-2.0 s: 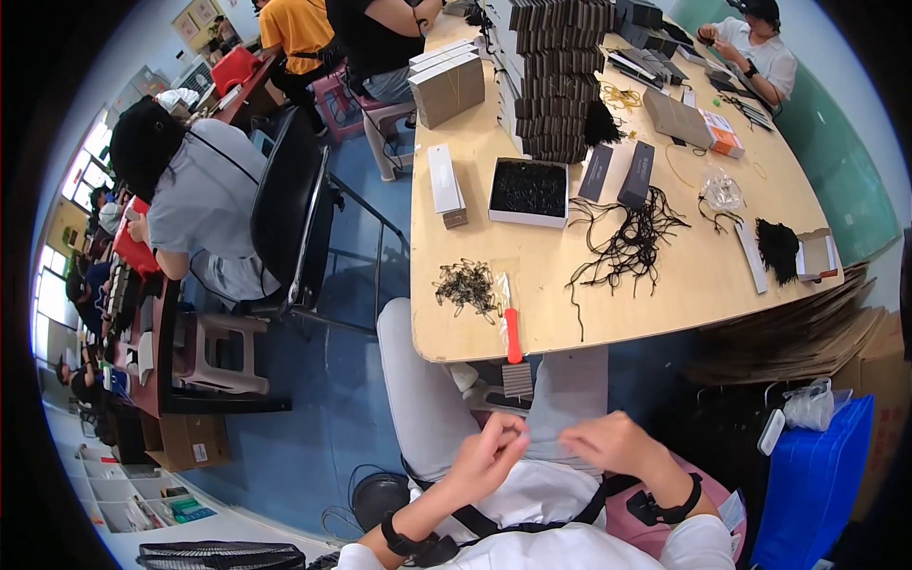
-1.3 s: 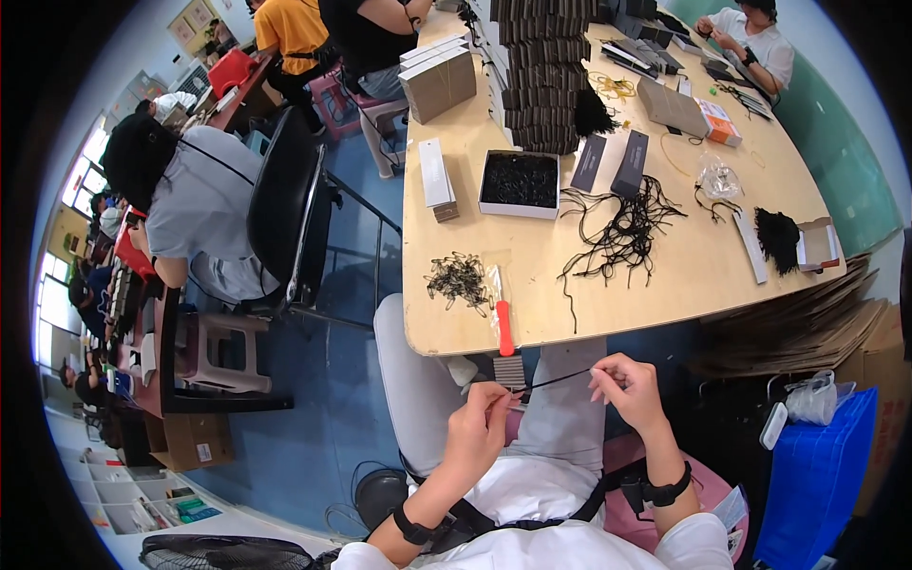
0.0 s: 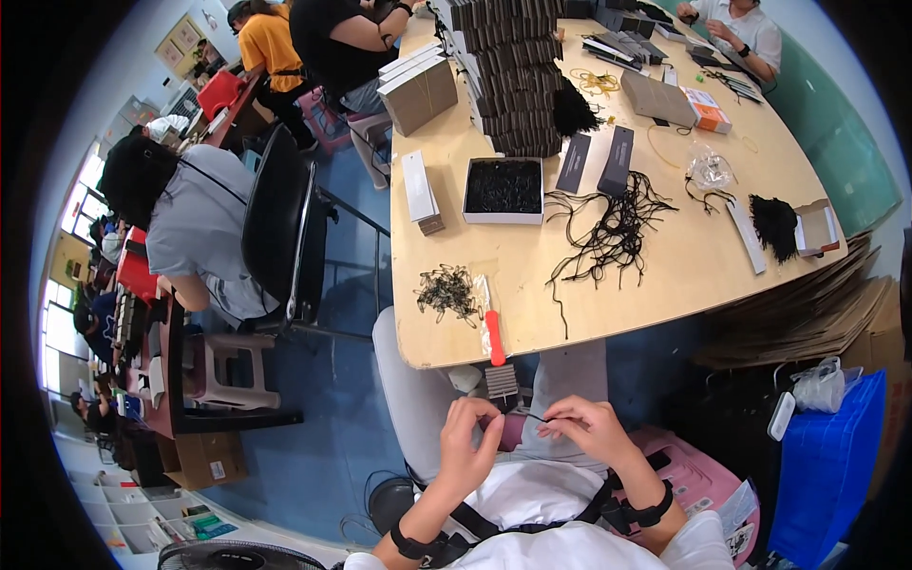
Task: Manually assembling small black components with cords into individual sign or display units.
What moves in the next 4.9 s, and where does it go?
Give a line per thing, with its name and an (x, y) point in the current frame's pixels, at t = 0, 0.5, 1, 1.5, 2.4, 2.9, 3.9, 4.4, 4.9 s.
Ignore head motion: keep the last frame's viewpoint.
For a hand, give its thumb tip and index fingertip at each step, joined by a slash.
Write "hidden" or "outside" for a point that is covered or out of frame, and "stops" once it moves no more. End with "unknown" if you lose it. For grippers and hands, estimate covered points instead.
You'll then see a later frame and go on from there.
black cord with safety pin: (524, 415) (535, 451) (532, 439) (505, 384) (707, 188) hidden hidden hidden hidden
long gray hang tag: (510, 405) (530, 431) (556, 450) (582, 416) (743, 229) stops
black cord: hidden hidden hidden hidden hidden (566, 308) (517, 339) (515, 340) (514, 347)
left hand: (497, 420)/(492, 417) (529, 460)/(527, 455) (512, 425)/(503, 412) (458, 348)/(451, 349) (450, 336)/(450, 324) (436, 327)/(430, 320) (496, 348)/(488, 343) (497, 345)/(491, 345) (504, 353)/(501, 348)
right hand: (549, 422)/(545, 418) (528, 447)/(531, 420) (543, 432)/(508, 423) (578, 447)/(578, 393) (655, 286)/(655, 273) (574, 328)/(570, 320) (523, 347)/(520, 328) (524, 344)/(520, 328) (521, 348)/(521, 340)

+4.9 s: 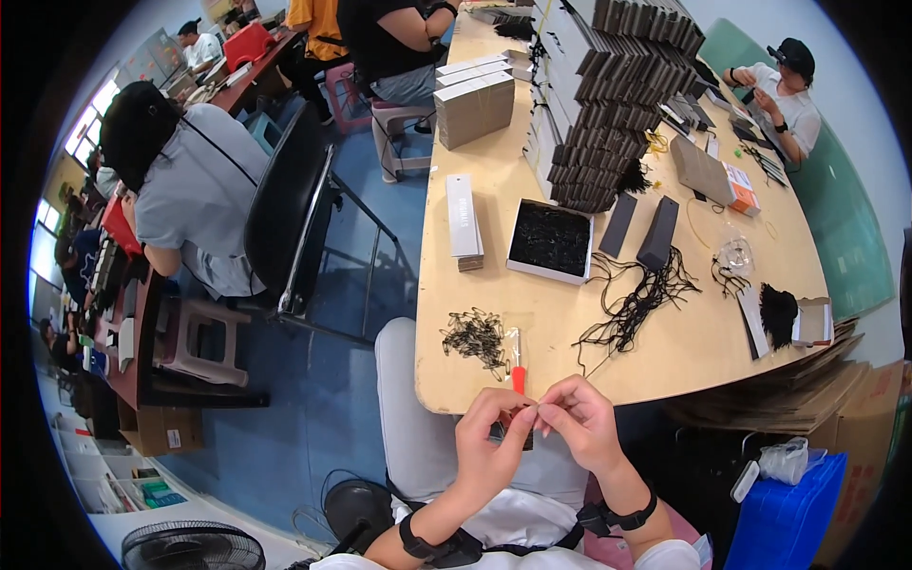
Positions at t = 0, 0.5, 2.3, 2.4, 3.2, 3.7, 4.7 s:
black cord: (537, 406) (571, 360) (557, 455) (557, 456) (559, 444) (538, 450) (522, 456)
small black safety pin: (530, 406) (514, 393) hidden hidden hidden hidden hidden
left hand: (527, 411)/(524, 405) (500, 391)/(498, 393) (544, 460)/(548, 450) (546, 461)/(549, 451) (546, 446)/(538, 442) (544, 456)/(547, 437) (533, 466)/(536, 456)
right hand: (545, 409)/(545, 400) (663, 314)/(653, 307) (553, 469)/(563, 453) (552, 470)/(563, 454) (563, 442)/(568, 438) (557, 445)/(561, 440) (552, 461)/(552, 444)

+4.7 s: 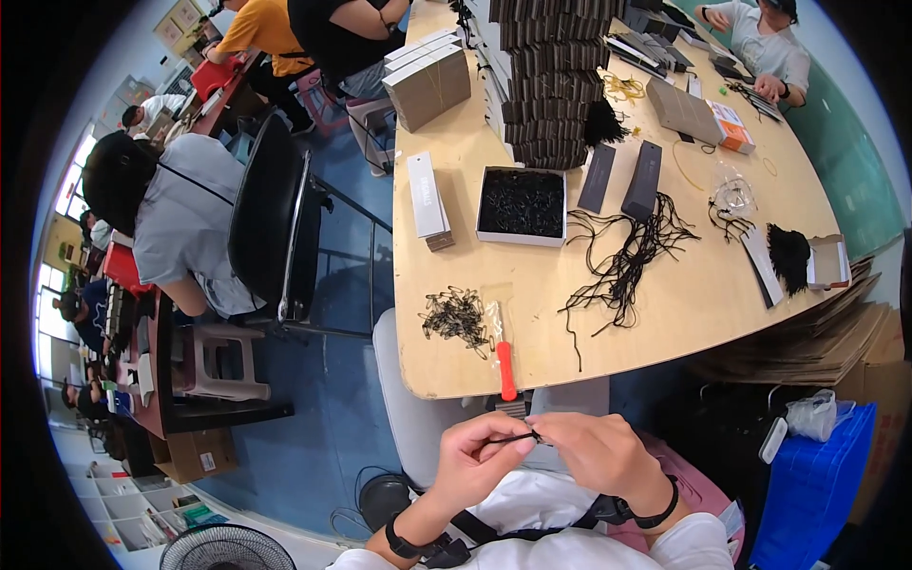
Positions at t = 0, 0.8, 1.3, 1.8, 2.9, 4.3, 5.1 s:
black cord: (514, 437) (521, 431) (516, 433) (511, 430) (532, 414) (552, 462) (561, 415)
left hand: (528, 447)/(531, 435) (525, 435)/(521, 425) (518, 435)/(518, 426) (516, 432)/(515, 421) (524, 414)/(528, 413) (523, 462)/(521, 453) (504, 438)/(503, 430)
right hand: (549, 441)/(543, 423) (542, 437)/(542, 425) (540, 436)/(539, 424) (534, 431)/(542, 420) (553, 422)/(542, 404) (578, 464)/(581, 456) (606, 407)/(608, 405)

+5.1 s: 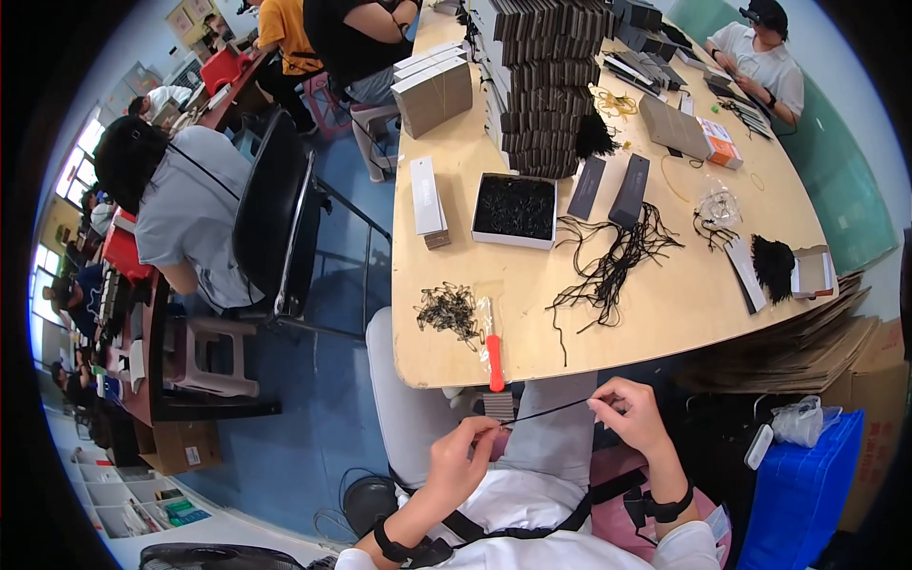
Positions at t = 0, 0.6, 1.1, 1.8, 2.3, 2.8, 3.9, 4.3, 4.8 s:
black cord: (547, 412) (542, 414) (539, 414) (537, 415) (535, 416) (528, 415) (525, 421) (529, 433) (520, 464)
long gray hang tag: hidden hidden hidden hidden hidden hidden hidden (507, 430) (515, 450)
left hand: (492, 432)/(490, 424) (491, 432)/(489, 425) (491, 431)/(490, 424) (491, 432)/(489, 427) (492, 430)/(490, 425) (488, 427)/(488, 418) (498, 435)/(490, 430) (497, 448)/(491, 442) (503, 471)/(500, 463)
right hand: (591, 405)/(594, 404) (580, 407)/(581, 407) (575, 406)/(578, 406) (570, 407)/(573, 407) (568, 409)/(570, 407) (556, 410)/(558, 410) (544, 420)/(544, 418) (549, 438)/(544, 431) (534, 467)/(534, 459)

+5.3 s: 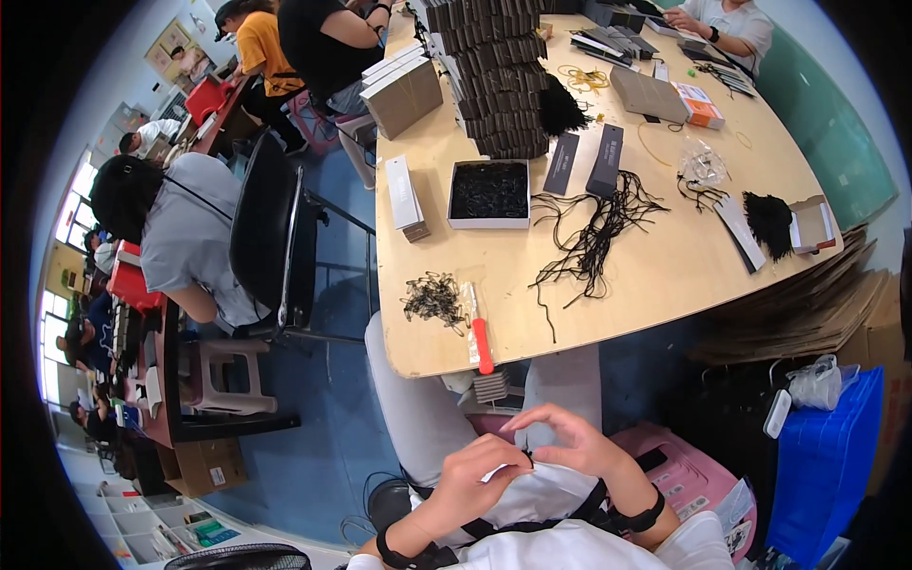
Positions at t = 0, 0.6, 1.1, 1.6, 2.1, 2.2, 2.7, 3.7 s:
black cord: (530, 460) (511, 453) (491, 425) (599, 260) (702, 192) (702, 192) hidden hidden
long gray hang tag: (530, 456) (553, 453) (583, 429) (671, 291) (740, 230) stops
black cord: hidden hidden hidden hidden hidden hidden (548, 308) (506, 334)
small black safety pin: hidden hidden hidden hidden hidden hidden (449, 322) (488, 338)
left hand: (520, 466)/(524, 462) (485, 449)/(478, 449) (440, 422)/(430, 426) (531, 269)/(550, 274) (485, 265)/(496, 240) (442, 294)/(450, 279) (448, 341)/(450, 331) (488, 351)/(479, 324)
right hand: (529, 456)/(518, 431) (528, 472)/(515, 440) (569, 452)/(565, 409) (678, 324)/(681, 317) (740, 254)/(751, 240) (687, 271)/(694, 263) (552, 337)/(553, 330) (506, 343)/(502, 322)

